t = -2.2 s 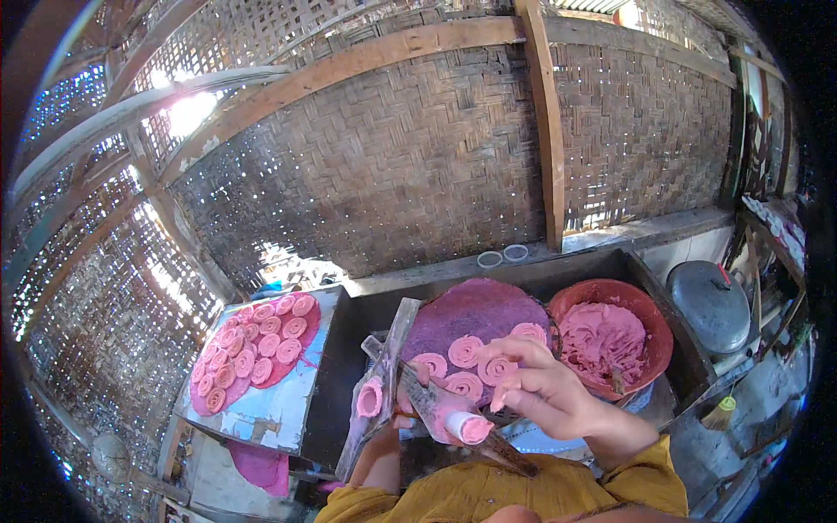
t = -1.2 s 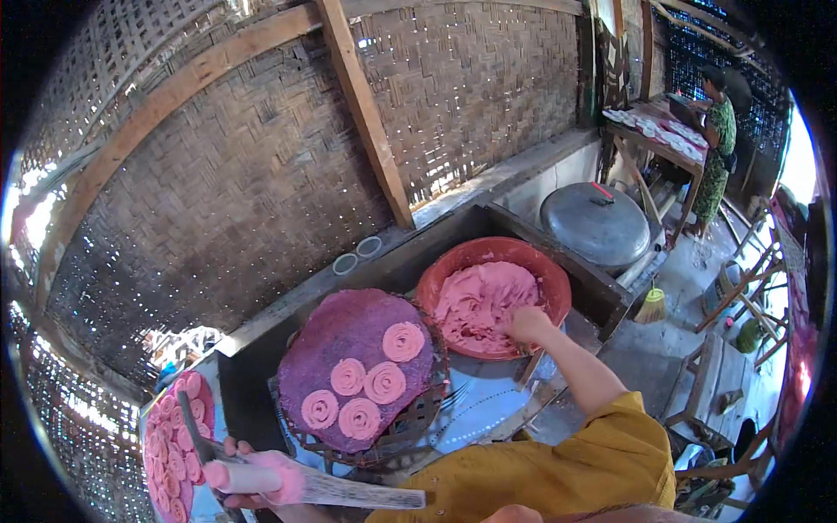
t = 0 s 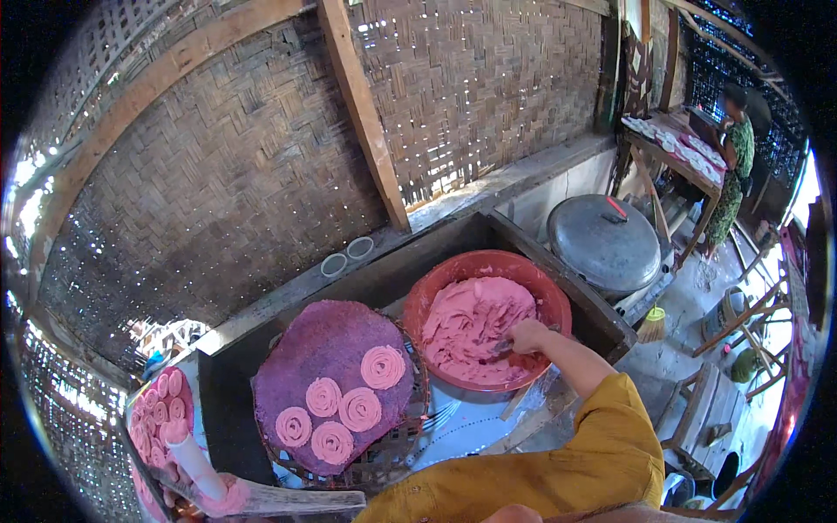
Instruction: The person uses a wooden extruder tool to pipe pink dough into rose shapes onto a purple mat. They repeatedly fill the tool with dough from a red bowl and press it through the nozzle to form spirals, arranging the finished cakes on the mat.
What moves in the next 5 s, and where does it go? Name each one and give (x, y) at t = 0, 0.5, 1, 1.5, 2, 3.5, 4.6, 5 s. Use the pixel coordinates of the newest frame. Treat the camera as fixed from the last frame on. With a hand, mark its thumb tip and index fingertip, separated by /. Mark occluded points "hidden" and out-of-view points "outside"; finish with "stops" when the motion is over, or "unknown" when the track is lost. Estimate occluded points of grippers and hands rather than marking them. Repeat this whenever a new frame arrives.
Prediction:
wooden extruder handle with brass barrel: (150, 486) (159, 515) (293, 494) (278, 492) (272, 480) (265, 475) (291, 476) (250, 470)
wooden plunger handle with white piston: (229, 494) (232, 504) (247, 447) (251, 427) (225, 442) (218, 428) outside (193, 426)
flat dough spatula: (501, 348) (520, 328) (371, 449) outside (304, 490) (304, 453) (285, 511) (318, 436)
left hand: (182, 483)/(181, 470) (197, 510)/(196, 506) (309, 490)/(284, 454) (287, 484)/(267, 447) (277, 477)/(254, 446) (275, 474)/(254, 441) (299, 482)/(277, 448) (241, 458)/(243, 431)
right hand: (520, 347)/(517, 343) (535, 334)/(526, 331) (410, 444)/(379, 421) (313, 508)/(288, 503) (349, 484)/(317, 468) (340, 451)/(323, 436) (307, 503)/(279, 500) (356, 445)/(346, 434)

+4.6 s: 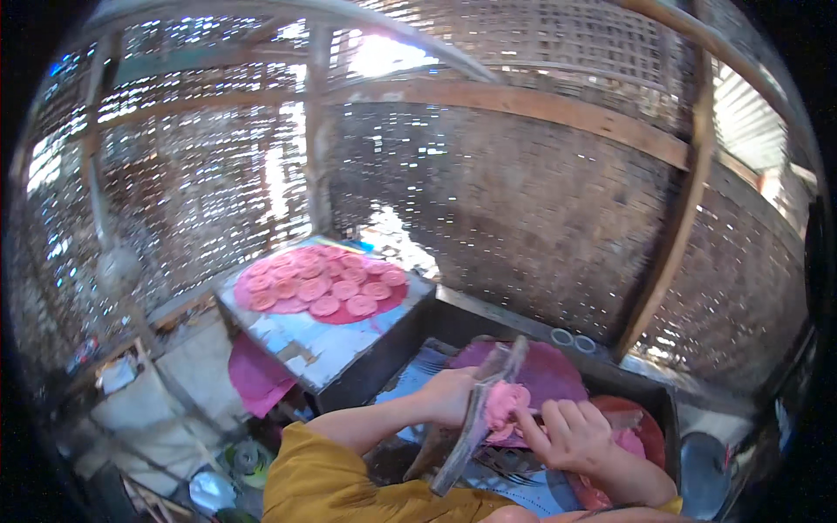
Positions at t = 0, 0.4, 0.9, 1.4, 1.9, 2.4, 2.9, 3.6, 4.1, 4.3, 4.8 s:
wooden extruder handle with brass barrel: (480, 412) (482, 380) (527, 392) (538, 400) (532, 391) (492, 336) (495, 403) (486, 414) (452, 395) (376, 390) (369, 375)
wooden plunger handle with white piston: (432, 451) (486, 321) (531, 331) (540, 346) (529, 438) (544, 398) (601, 408) (535, 392) (481, 412) (345, 357) (326, 337)
flat dough spatula: (539, 414) (625, 385) (589, 396) (596, 409) (602, 418) hidden hidden (594, 475) stops
woven tray with purple mat: (530, 386) (530, 386) (530, 386) (530, 386) (530, 386) (530, 386) (530, 386) (530, 386) (530, 386) (515, 400) (510, 404)
left hand: (487, 419)/(494, 389) (502, 368)/(513, 358) (532, 374)/(539, 357) (535, 361)/(550, 359) (541, 369)/(549, 368) (514, 371)/(519, 352) (498, 430)/(521, 392) (495, 445)/(510, 410) (474, 422)/(478, 386) (357, 376)/(400, 365) (360, 382)/(395, 363)
right hand: (534, 426)/(532, 408) (625, 406)/(634, 394) (596, 412)/(611, 406) (593, 418)/(608, 411) (602, 427)/(617, 418) (617, 455)/(622, 433) (616, 424)/(587, 393) (517, 462)/(547, 405) (528, 429)/(561, 367) (588, 418)/(599, 410) (531, 471)/(522, 469)

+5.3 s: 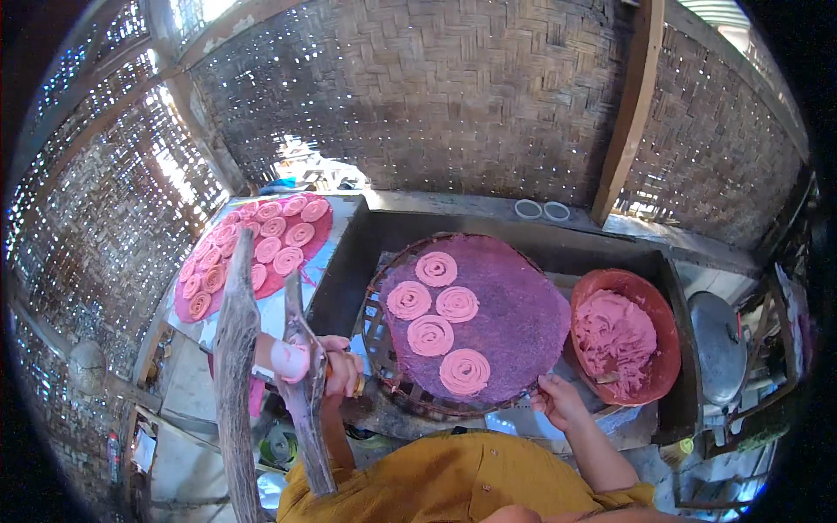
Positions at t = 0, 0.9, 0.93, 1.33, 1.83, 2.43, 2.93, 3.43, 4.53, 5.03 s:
wooden extruder handle with brass barrel: (305, 373) (429, 343) (430, 344) (434, 352) (457, 335) (516, 433) (516, 334) (489, 334) (457, 306) (479, 307)
wooden plunger handle with white piston: (238, 350) (385, 257) (386, 256) (393, 267) (499, 309) (618, 347) (568, 294) (533, 303) (497, 286) (515, 289)
left hand: (299, 384)/(343, 337) (456, 333)/(482, 307) (461, 337)/(486, 309) (460, 348)/(487, 315) (479, 352)/(477, 312) (427, 422)/(540, 143) (483, 239)/(481, 188) (421, 228)/(441, 228) (356, 205)/(374, 207) (376, 213)/(393, 221)
right hand: (545, 380)/(537, 383) (487, 368)/(465, 390) (488, 364)/(466, 389) (504, 367)/(499, 391) (611, 347)/(621, 328) (572, 383)/(540, 373) (580, 341)/(559, 342) (580, 346)/(564, 343) (569, 365)/(553, 314) (593, 381)/(579, 327)

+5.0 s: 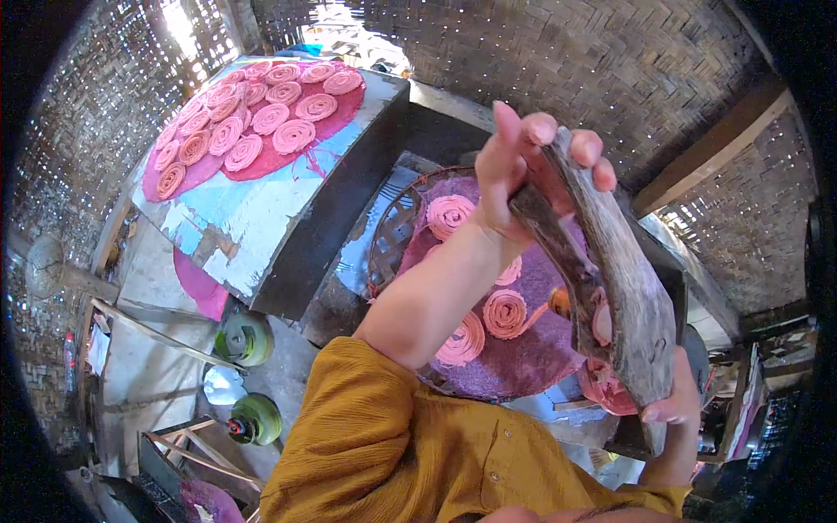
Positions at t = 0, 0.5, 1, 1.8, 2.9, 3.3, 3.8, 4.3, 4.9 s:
wooden extruder handle with brass barrel: (579, 298) (555, 259) (535, 259) (541, 267) (605, 322) (590, 415) (555, 360) (567, 385) (570, 397)
wooden plunger handle with white piston: (634, 298) (616, 277) (587, 278) (594, 283) (648, 346) (651, 405) (599, 357) (610, 390) (611, 397)
left hand: (480, 107)/(526, 133) (478, 116)/(553, 152) (510, 235)/(522, 242) (474, 278)/(475, 293) (507, 354)/(518, 292) (660, 347)/(697, 225) (526, 190)/(556, 221) (533, 198)/(568, 248) (522, 163)/(572, 242)
right hand: (645, 419)/(634, 341) (616, 398)/(606, 317) (588, 380)/(581, 308) (591, 384)/(576, 314) (634, 435)/(610, 367) (628, 449)/(578, 408) (612, 404)/(578, 389) (621, 457)/(597, 418) (603, 476)/(596, 429)

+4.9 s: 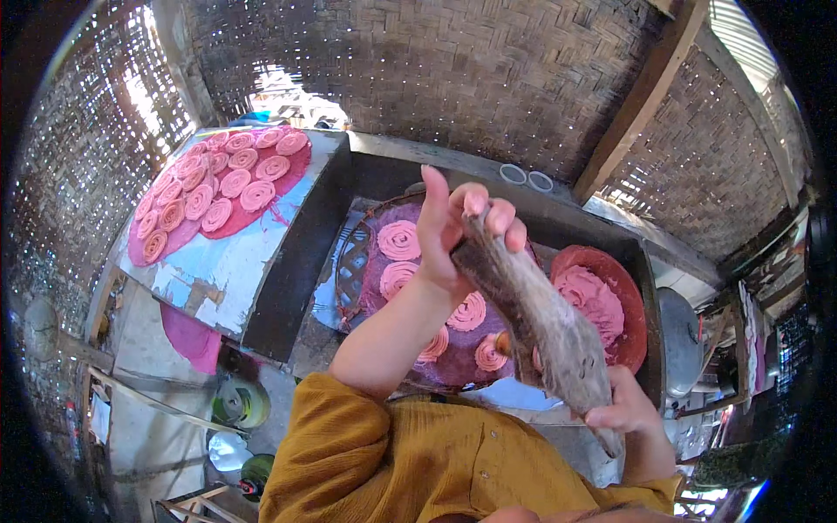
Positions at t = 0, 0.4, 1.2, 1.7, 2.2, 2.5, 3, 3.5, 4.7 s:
wooden extruder handle with brass barrel: (518, 346) (534, 340) (594, 308) (544, 338) (543, 370) (553, 373) (554, 340) (545, 315) hidden
wooden plunger handle with white piston: (556, 337) (572, 333) (647, 312) (599, 334) (586, 364) (590, 371) (583, 344) (576, 316) (541, 302)
left hand: (421, 173)/(462, 213) (430, 169)/(472, 212) (484, 54)/(566, 117) (445, 99)/(513, 168) (490, 180)/(538, 235) (518, 203)/(545, 260) (512, 170)/(533, 224) (508, 178)/(553, 203) (470, 343)/(474, 304)
right hand: (590, 421)/(574, 386) (602, 419)/(595, 383) (648, 420)/(628, 358) (607, 435)/(582, 387) (599, 445)/(574, 410) (602, 448)/(580, 422) (590, 418)/(581, 395) (586, 391)/(579, 361) (555, 396)/(538, 365)

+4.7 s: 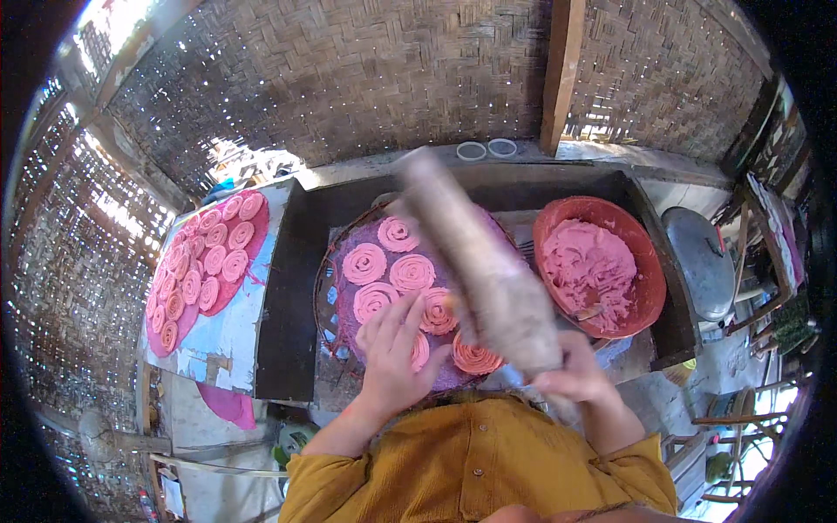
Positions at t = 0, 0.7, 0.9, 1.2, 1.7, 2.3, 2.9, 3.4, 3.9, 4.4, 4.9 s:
wooden extruder handle with brass barrel: hidden (312, 402) (322, 406) (319, 311) (471, 329) (486, 336) (472, 348) (459, 355) (455, 331) (437, 307) (435, 328)
wooden plunger handle with white piston: (497, 288) (267, 398) (279, 398) (367, 331) (511, 309) (507, 314) (499, 330) (492, 342) (490, 319) (473, 299) (468, 311)
pink dough spiral: (476, 353) (467, 352) (509, 316) hidden hidden hidden hidden hidden hidden hidden hidden
left hand: (442, 348)/(429, 310) (289, 368)/(279, 337) (303, 364)/(296, 337) (380, 336)/(364, 315) (369, 193)/(416, 176) (398, 229)/(415, 210) (368, 238)/(382, 219) (355, 248)/(367, 234) (346, 217)/(353, 202) (415, 288)/(436, 284) (422, 332)/(434, 337)
right hand: (534, 385)/(518, 352) (471, 362)/(477, 349) (531, 309)/(530, 299) (574, 294)/(592, 262) (551, 322)/(520, 351) (561, 334)/(558, 364) (568, 369)/(567, 372) (568, 383)/(573, 379) (558, 366)/(565, 343) (515, 359)/(514, 339) (512, 367)/(510, 350)

